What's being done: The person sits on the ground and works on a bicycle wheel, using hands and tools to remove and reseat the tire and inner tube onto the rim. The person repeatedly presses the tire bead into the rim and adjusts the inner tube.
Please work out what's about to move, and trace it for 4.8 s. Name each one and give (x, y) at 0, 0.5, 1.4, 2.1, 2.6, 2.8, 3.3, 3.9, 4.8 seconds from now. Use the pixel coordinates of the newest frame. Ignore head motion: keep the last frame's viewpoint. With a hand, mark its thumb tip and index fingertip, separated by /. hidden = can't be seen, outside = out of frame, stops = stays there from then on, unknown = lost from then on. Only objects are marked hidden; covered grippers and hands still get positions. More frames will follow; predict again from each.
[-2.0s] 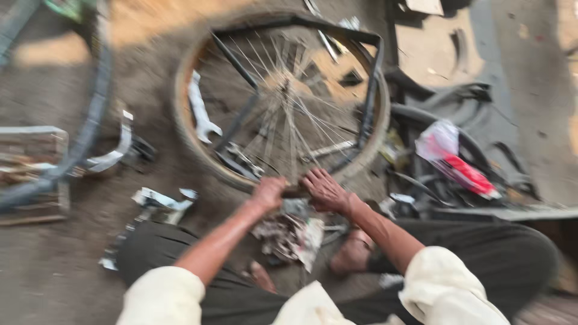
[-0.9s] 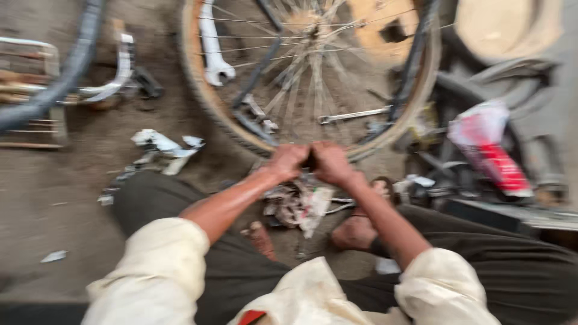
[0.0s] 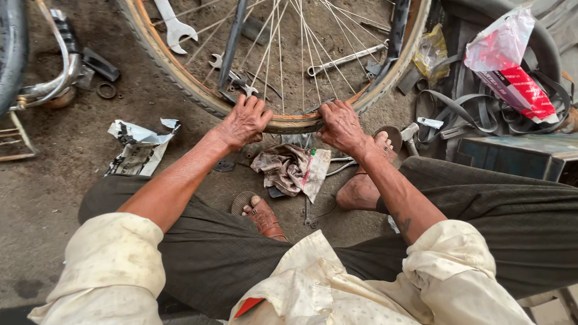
bicycle wheel with tire: (284, 23) (286, 40) (283, 63) (287, 28) outside outside outside (361, 42) (349, 63)
black inner tube: (235, 36) (245, 48) (222, 64) (213, 29) outside outside outside (264, 48) (250, 76)
left hand: (255, 136)/(263, 115) (273, 138)/(277, 121) (279, 144)/(287, 132) (300, 123)/(300, 119) (345, 56)/(348, 36) (356, 33)/(365, 13) (376, 84)/(367, 70) (368, 153)/(377, 131) (360, 146)/(366, 138)
right hand: (321, 134)/(323, 115) (326, 134)/(332, 117) (305, 137)/(299, 124) (316, 127)/(320, 117) (388, 64)/(378, 41) (405, 41)/(395, 14) (403, 82)/(400, 61) (397, 145)/(392, 133) (380, 146)/(389, 132)

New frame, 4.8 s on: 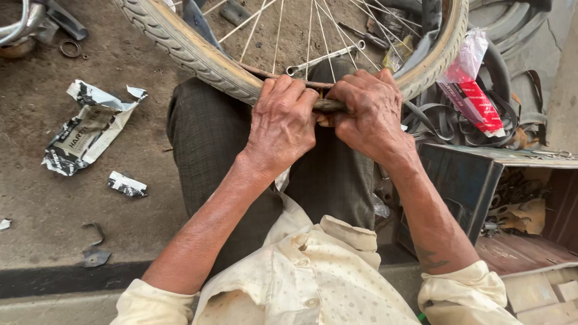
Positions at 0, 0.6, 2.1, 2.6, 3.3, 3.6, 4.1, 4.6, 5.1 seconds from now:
bicycle wheel with tire: (298, 23) outside outside outside (262, 37) (262, 37) (262, 37) (262, 37) (301, 12)
black inner tube: (197, 20) outside outside outside (216, 11) (216, 11) (216, 11) (216, 11) (390, 15)
small metal valve nut: hidden hidden hidden hidden hidden outside (114, 130) (269, 57) (283, 62)
left hand: (307, 111)/(313, 102) (328, 103)/(328, 85) (269, 99)/(277, 65) outside outside outside (106, 151)/(96, 149) (270, 59)/(261, 48) (251, 86)/(237, 99)
right hand: (327, 115)/(335, 100) (334, 108)/(339, 76) (277, 95)/(285, 78) (281, 109)/(280, 68) (283, 77)/(284, 60) (294, 72)/(298, 56) (273, 63)/(265, 54) (277, 60)/(273, 55) (283, 63)/(280, 59)

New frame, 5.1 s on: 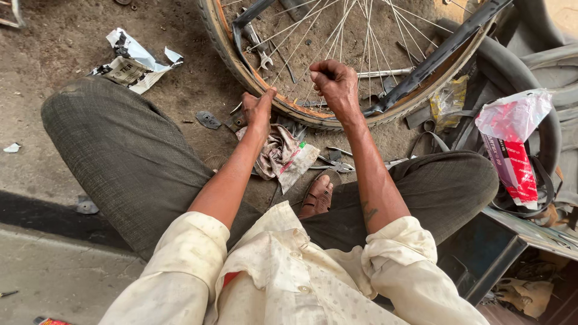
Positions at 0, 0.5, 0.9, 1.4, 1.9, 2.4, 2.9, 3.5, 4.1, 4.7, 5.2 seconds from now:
bicycle wheel with tire: (348, 27) (348, 32) (345, 28) (340, 27) (339, 23) (340, 15) (341, 11) outside outside stops
black inner tube: (438, 56) (432, 59) (427, 56) (422, 55) (426, 54) (428, 50) (433, 50) outside outside stops
small metal valve nut: (313, 74) (297, 91) (295, 89) (292, 89) (287, 86) (292, 86) (288, 84) hidden hidden hidden hidden
left hand: (275, 87)/(259, 96) (284, 81)/(284, 89) (282, 79)/(265, 86) (282, 78)/(276, 85) (278, 77)/(275, 82) (276, 72)/(272, 76) (277, 70)/(268, 76) (277, 67)/(269, 77) (274, 64)/(270, 61) (272, 62)/(267, 60) (270, 60)/(264, 56)
right hand: (313, 75)/(312, 70) (300, 88)/(298, 84) (299, 88)/(294, 86) (290, 83)/(292, 88) (281, 74)/(289, 63) (302, 62)/(306, 64) (300, 79)/(302, 70) (287, 77)/(288, 56) (286, 72)/(290, 53) (284, 72)/(284, 51) (281, 73)/(282, 51)

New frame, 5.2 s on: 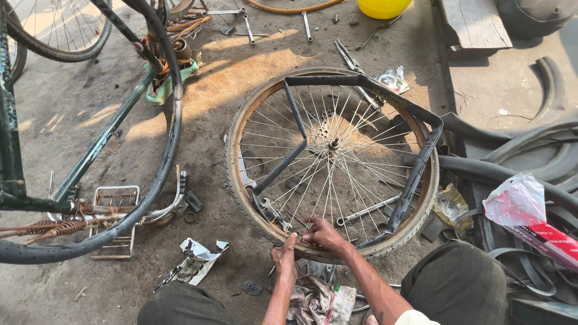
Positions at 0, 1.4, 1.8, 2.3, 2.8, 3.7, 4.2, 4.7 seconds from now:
bicycle wheel with tire: (331, 161) (333, 160) (333, 160) (332, 160) (330, 162) (319, 156) (320, 155) (318, 164)
black inner tube: (300, 147) (300, 148) (302, 147) (302, 144) (301, 142) (285, 132) (293, 159) (302, 177)
left hand: (294, 233)/(289, 231) (294, 233)/(290, 233) (294, 233)/(291, 232) (292, 229)/(292, 229) (293, 215)/(290, 215) (263, 197)/(267, 208) (322, 252)/(324, 280) (315, 184)/(292, 176)
right hand: (305, 240)/(302, 221) (305, 239)/(305, 230) (305, 240)/(302, 228) (305, 235)/(305, 225) (306, 230)/(308, 222) (296, 242)/(293, 217) (356, 261)/(348, 247) (348, 267)/(341, 252)

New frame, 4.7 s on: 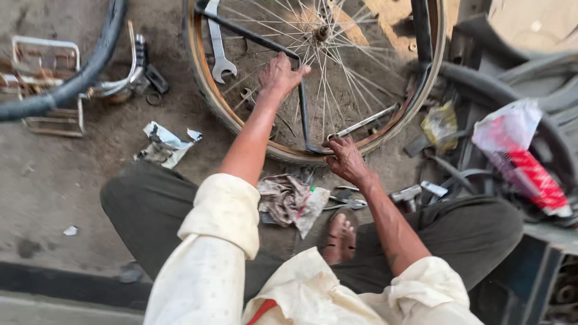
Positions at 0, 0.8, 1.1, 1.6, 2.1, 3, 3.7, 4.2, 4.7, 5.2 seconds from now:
bicycle wheel with tire: (316, 43) (312, 43) (312, 42) (314, 39) (314, 37) (315, 19) outside (304, 20) (307, 2) (305, 11)
black inner tube: (294, 59) (267, 58) (248, 63) (253, 111) (252, 114) (234, 78) (225, 52) (226, 58) (229, 50) (223, 64)
left hand: (308, 68)/(281, 57) (243, 32)/(232, 24) (230, 35)/(233, 26) (284, 167)/(291, 146) (283, 165)/(288, 149) (285, 140)/(287, 120) (285, 112)/(288, 97) (284, 127)/(294, 110) (291, 124)/(302, 111) (283, 136)/(292, 123)
right hand: (327, 160)/(323, 145) (332, 156)/(325, 150) (329, 157)/(324, 152) (329, 157)/(325, 152) (324, 154)/(324, 150) (337, 143)/(331, 122) (334, 112)/(327, 99) (328, 129)/(321, 113) (321, 129)/(319, 111) (313, 140)/(311, 125)

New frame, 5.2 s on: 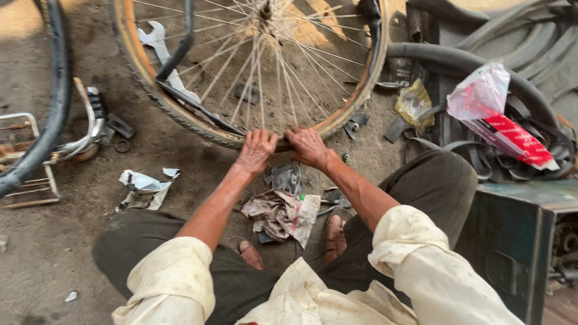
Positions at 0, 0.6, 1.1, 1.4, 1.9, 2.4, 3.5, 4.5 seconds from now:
bicycle wheel with tire: (255, 27) (265, 63) (264, 65) (264, 67) (271, 52) (267, 59) (255, 23) (253, 37)
black inner tube: (185, 99) (187, 110) (187, 107) (184, 105) (196, 72) (213, 99) (190, 86) (187, 90)
left hand: (265, 155)/(270, 140) (273, 154)/(270, 148) (276, 148)/(277, 142) (274, 144)/(274, 143) (201, 67)/(183, 57) (197, 98)/(187, 87) (256, 150)/(260, 134) (255, 163)/(261, 147)
right hand: (295, 152)/(290, 139) (294, 149)/(289, 146) (300, 156)/(284, 142) (300, 160)/(283, 140) (317, 137)/(312, 132) (308, 133)/(303, 128) (306, 144)/(295, 129) (284, 151)/(282, 145)

